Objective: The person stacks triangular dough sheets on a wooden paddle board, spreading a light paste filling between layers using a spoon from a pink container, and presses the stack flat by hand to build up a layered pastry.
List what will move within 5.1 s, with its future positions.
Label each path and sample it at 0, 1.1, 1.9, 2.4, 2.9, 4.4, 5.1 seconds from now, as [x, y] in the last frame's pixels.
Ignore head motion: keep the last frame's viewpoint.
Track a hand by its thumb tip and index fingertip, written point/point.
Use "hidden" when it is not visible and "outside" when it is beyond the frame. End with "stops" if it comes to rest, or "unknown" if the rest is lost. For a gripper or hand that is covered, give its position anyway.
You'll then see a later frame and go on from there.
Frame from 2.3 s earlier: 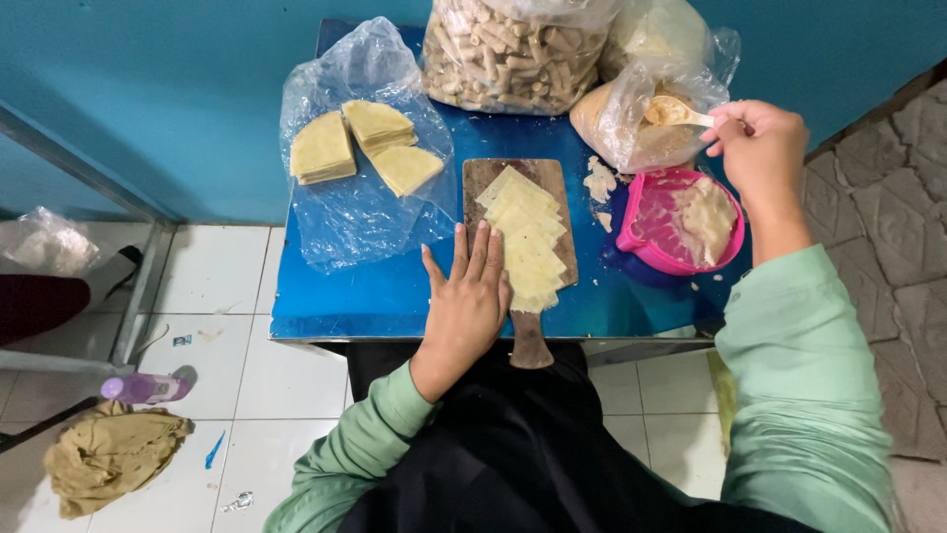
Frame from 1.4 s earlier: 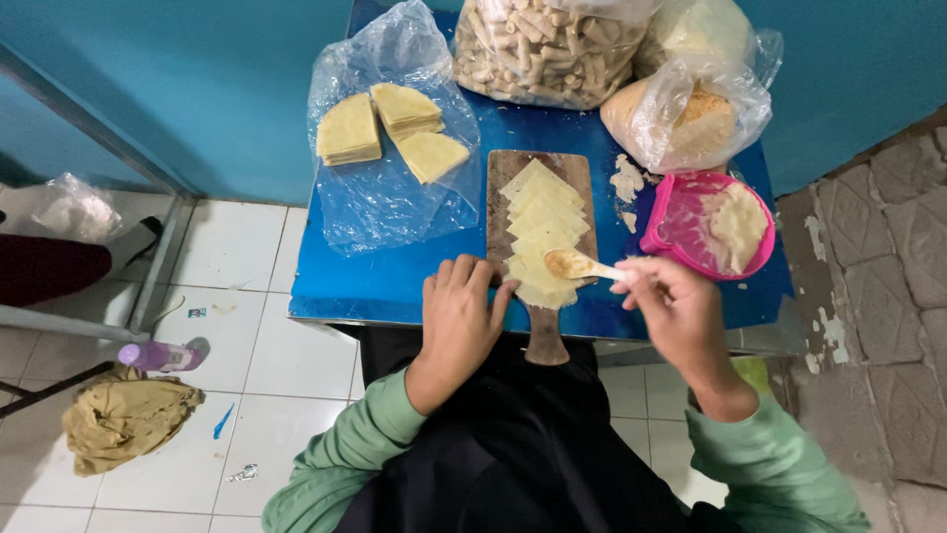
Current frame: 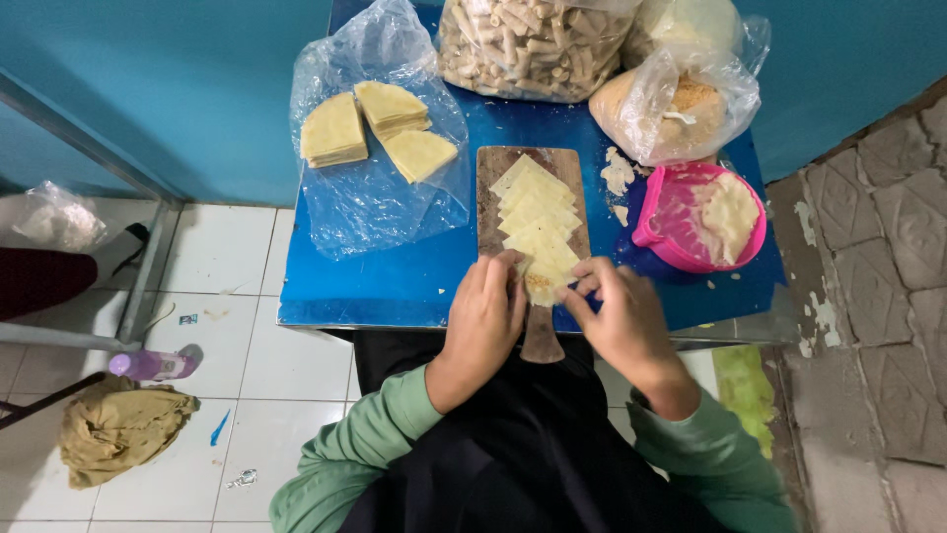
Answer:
triangular dough sheet: [545, 283] [536, 284] [538, 279] [539, 278] [539, 269] [539, 259] [538, 250]
left hand: [522, 280]/[516, 255] [522, 284]/[524, 266] [527, 279]/[524, 274] [522, 281]/[528, 272] [520, 262]/[526, 259] [518, 257]/[521, 252] [518, 254]/[525, 249]
right hand: [559, 290]/[578, 271] [545, 286]/[555, 260] [548, 282]/[552, 278] [545, 284]/[545, 276] [550, 270]/[548, 262] [549, 265]/[551, 258] [549, 258]/[546, 252]

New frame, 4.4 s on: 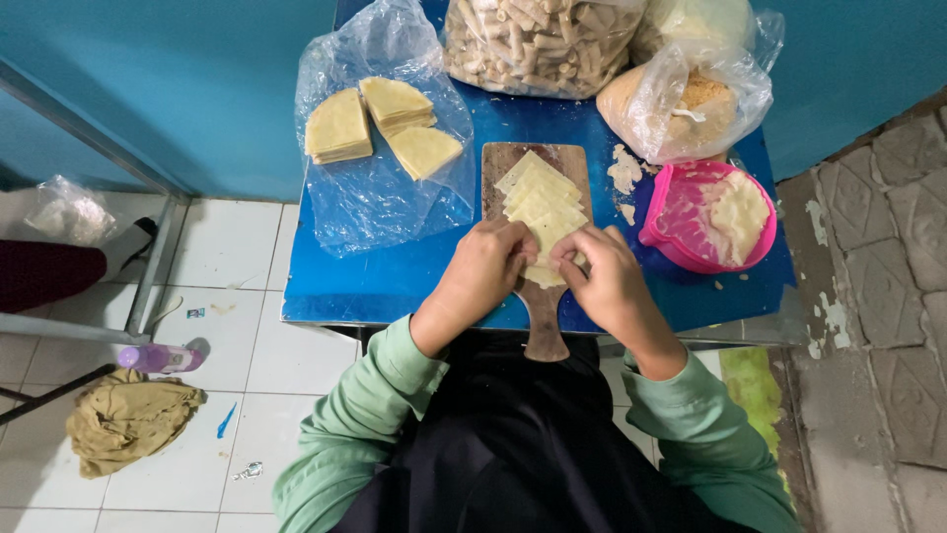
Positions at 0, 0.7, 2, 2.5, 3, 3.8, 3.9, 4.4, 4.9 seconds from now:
small white plastic spoon: [684, 113] [684, 113] [684, 113] [700, 92] [697, 93] [702, 90] [709, 88] [641, 197] [552, 255]
left hand: [524, 255]/[527, 251] [524, 253]/[531, 247] [535, 269]/[546, 248] [626, 49]/[627, 28] outside [530, 226]/[527, 200] [522, 234]/[514, 217] [518, 255]/[506, 238] [518, 258]/[508, 245]
right hand: [555, 264]/[557, 257] [555, 257]/[552, 251] [580, 235]/[569, 214] [693, 104]/[704, 90] [678, 116]/[679, 116] [742, 85]/[728, 84] [754, 87]/[741, 85] [706, 199]/[691, 192] [604, 285]/[590, 269]

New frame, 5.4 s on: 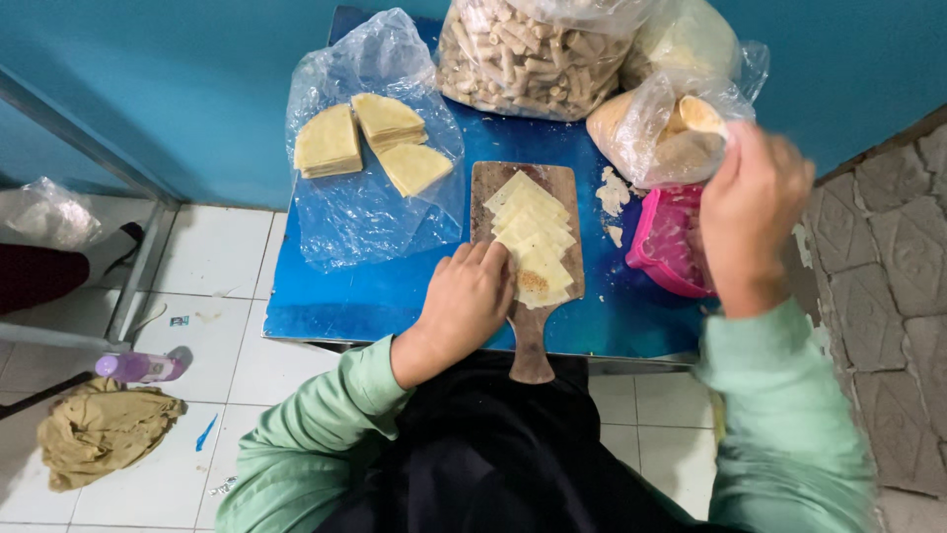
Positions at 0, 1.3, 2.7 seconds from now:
small white plastic spoon: [707, 120] [671, 137] [671, 137]
left hand: [511, 275]/[501, 264] [516, 295]/[530, 273] [520, 282]/[522, 272]
right hand: [729, 152]/[719, 133] [545, 282]/[553, 268] [548, 283]/[546, 276]

